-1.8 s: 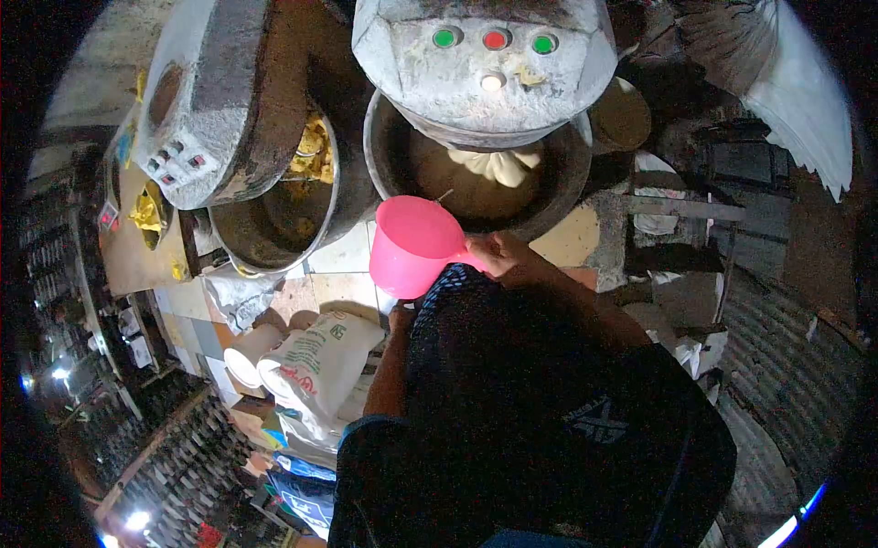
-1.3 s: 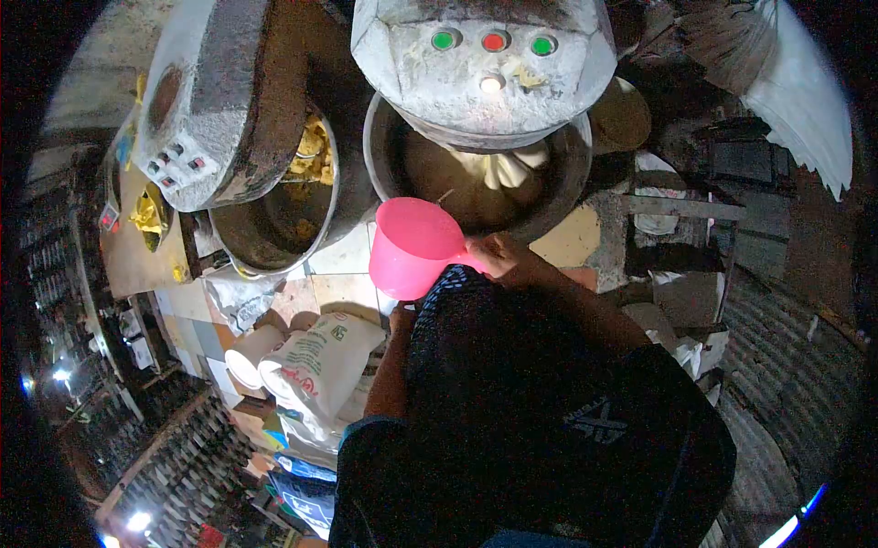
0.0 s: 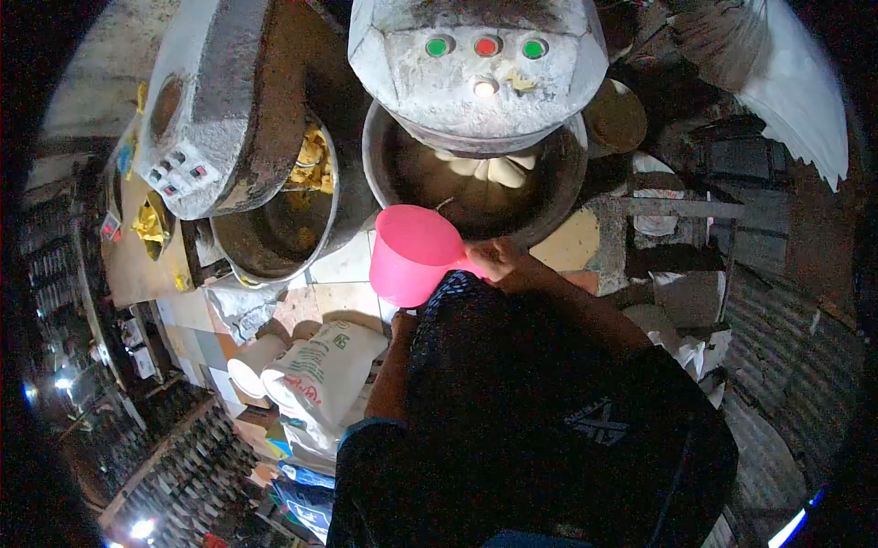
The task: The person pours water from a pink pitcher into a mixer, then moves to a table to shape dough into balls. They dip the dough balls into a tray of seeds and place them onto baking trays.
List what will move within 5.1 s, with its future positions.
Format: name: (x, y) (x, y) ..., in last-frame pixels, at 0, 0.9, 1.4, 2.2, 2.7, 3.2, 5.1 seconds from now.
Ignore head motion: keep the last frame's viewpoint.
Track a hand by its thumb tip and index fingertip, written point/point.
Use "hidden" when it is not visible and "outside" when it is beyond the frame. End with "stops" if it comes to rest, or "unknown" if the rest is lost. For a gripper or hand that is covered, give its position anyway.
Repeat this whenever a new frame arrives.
pink plastic pitcher: (416, 255) (404, 259) (309, 279) (94, 210) (117, 142) (77, 270) hidden
left hand: (416, 310)/(411, 308) (420, 316)/(415, 307) (406, 324)/(399, 315) (375, 371)/(372, 371) (335, 350)/(340, 350) (263, 336)/(270, 337) (177, 381)/(179, 381)
right hand: (472, 265)/(461, 246) (461, 269)/(467, 262) (385, 286)/(413, 278) (111, 149)/(137, 146) (135, 94)/(151, 84) (107, 276)/(108, 273) (116, 354)/(115, 352)

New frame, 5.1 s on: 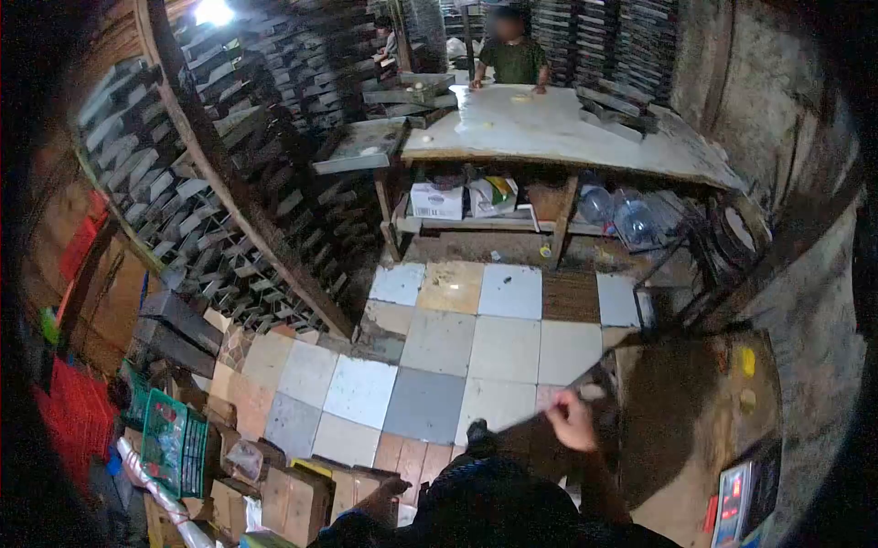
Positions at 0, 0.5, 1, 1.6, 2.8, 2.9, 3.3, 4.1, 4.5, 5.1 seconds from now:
pale dough ball: (486, 126) (486, 126) (486, 126) hidden hidden hidden hidden hidden hidden (453, 122)
left hand: (406, 477)/(405, 485) (457, 331)/(453, 328) (405, 260)/(404, 259) (359, 172)/(347, 177) (367, 142)/(353, 137) (396, 124)/(383, 124) (508, 154)/(506, 156) (515, 159)/(512, 162) (506, 139)/(506, 139) (454, 119)/(453, 114)
right hand: (550, 405)/(555, 400) (590, 314)/(596, 313) (488, 147)/(490, 142) (477, 127)/(481, 123) (467, 134)/(470, 134) (462, 135)/(466, 133) (546, 106)/(547, 111) (564, 108)/(566, 110) (512, 129)/(510, 131) (453, 114)/(451, 119)

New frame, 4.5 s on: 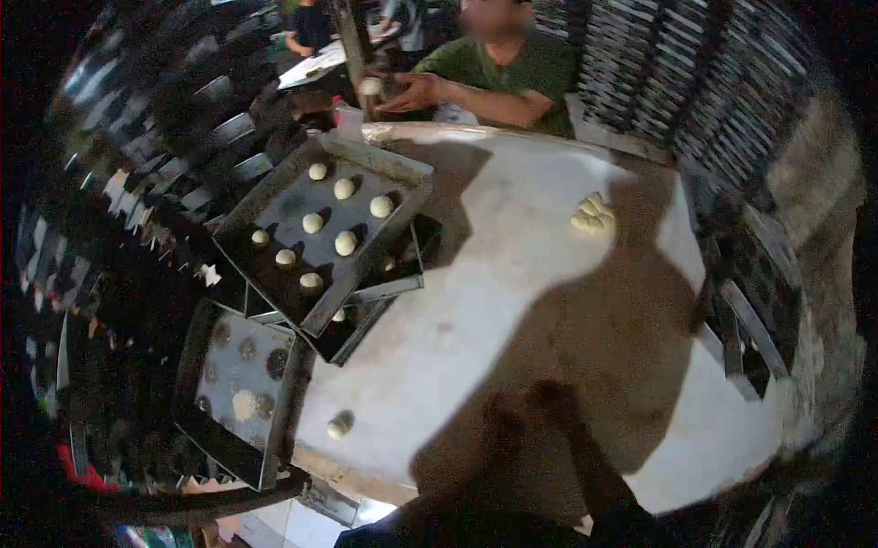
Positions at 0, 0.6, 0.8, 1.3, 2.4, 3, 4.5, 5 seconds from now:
pale dough ball: hidden (375, 447) (386, 444) hidden hidden hidden (479, 421) (438, 435)
left hand: (520, 426)/(521, 410) (382, 447)/(381, 429) (376, 447)/(376, 435) (406, 431)/(403, 412) (389, 447)/(383, 427) (386, 448)/(379, 427) (396, 445)/(387, 421) (398, 446)/(390, 423)
right hand: (544, 382)/(541, 376) (377, 449)/(376, 446) (387, 441)/(393, 437) (470, 445)/(483, 436) (459, 403)/(472, 387) (464, 424)/(476, 409) (477, 419)/(481, 408) (437, 444)/(449, 416)

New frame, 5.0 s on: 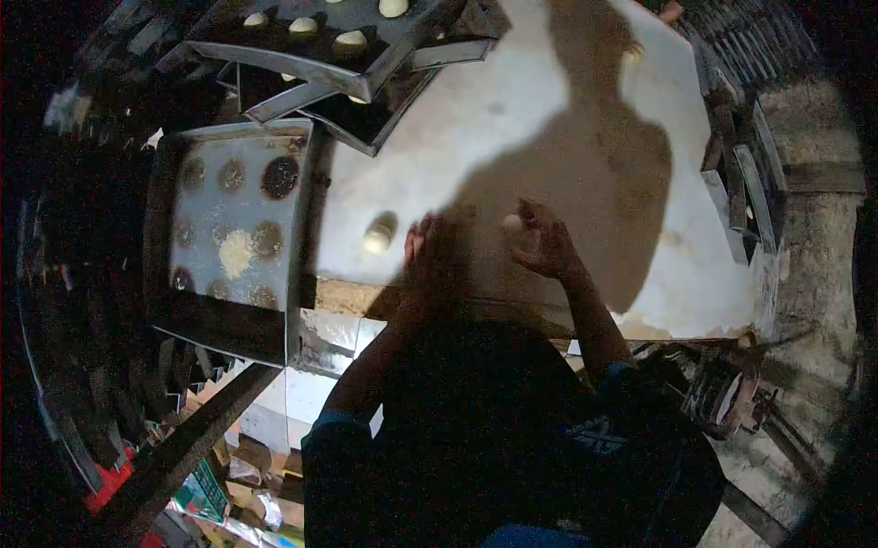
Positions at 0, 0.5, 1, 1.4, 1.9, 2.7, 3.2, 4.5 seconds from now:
pale dough ball: (513, 226) (520, 199) (507, 204) (524, 223) (407, 261) (211, 331) (239, 278) (647, 195)
left hand: (459, 248)/(452, 218) (463, 251)/(452, 221) (443, 237)/(432, 222) (463, 255)/(450, 218) (513, 243)/(515, 220) (200, 324)/(201, 304) (199, 382)/(194, 376) (407, 244)/(398, 233)
right hand: (510, 239)/(521, 204) (503, 191)/(512, 186) (491, 194)/(497, 186) (511, 220)/(514, 207) (545, 227)/(557, 190) (217, 338)/(191, 314) (246, 284)/(229, 271) (646, 197)/(650, 180)

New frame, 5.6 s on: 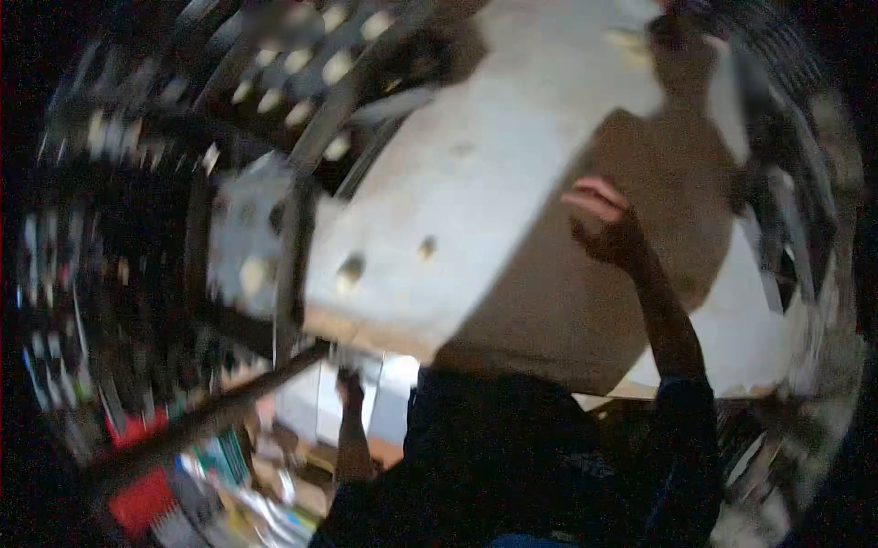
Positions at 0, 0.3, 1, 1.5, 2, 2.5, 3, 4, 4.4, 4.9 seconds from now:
pale dough ball: (347, 278) (351, 274) (371, 283) (409, 259) (379, 289) (421, 256) (274, 316) (289, 259) (677, 241) (803, 217)
left hand: (358, 371)/(354, 368) (355, 392)/(354, 390) (347, 377)/(343, 373) (228, 371)/(228, 374) (239, 346)/(232, 344) (366, 288)/(364, 267) (252, 337)/(246, 322) (282, 361)/(276, 361) (488, 309)/(488, 297) (569, 273)/(563, 258)
right hand: (576, 203)/(576, 188) (332, 282)/(331, 259) (339, 287)/(338, 288) (380, 259)/(381, 258) (357, 303)/(353, 276) (392, 282)/(386, 251) (257, 337)/(251, 313) (270, 297)/(259, 257) (678, 250)/(693, 231) (807, 217)/(813, 211)

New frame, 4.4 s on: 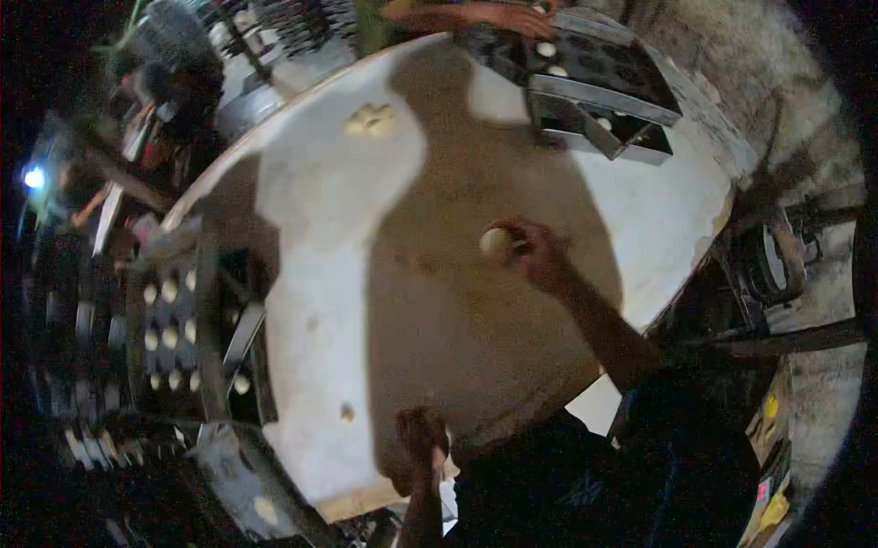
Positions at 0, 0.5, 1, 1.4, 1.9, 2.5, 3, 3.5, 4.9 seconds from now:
pale dough ball: (497, 244) (604, 78) (603, 82) (603, 82) (603, 82) hidden hidden hidden hidden
pale dough piece: hidden hidden (372, 134) (361, 138) (446, 296) (350, 481) (377, 457) (337, 477) (316, 480)
pale dough piece: hidden hidden hidden hidden (472, 291) (494, 382) (480, 393) (471, 349) (451, 335)
left hand: (426, 418)/(420, 410) (459, 342)/(444, 336) (390, 135)/(379, 145) (364, 129)/(368, 139) (455, 303)/(439, 287) (351, 470)/(341, 461) (358, 447)/(357, 439) (332, 457)/(321, 445) (316, 475)/(303, 461)
right hand: (494, 256)/(493, 227) (604, 75)/(605, 63) (563, 302)/(558, 292) (562, 318)/(567, 304) (493, 266)/(495, 257) (474, 380)/(478, 372) (461, 400)/(453, 384) (449, 361)/(444, 350) (434, 343)/(429, 332)

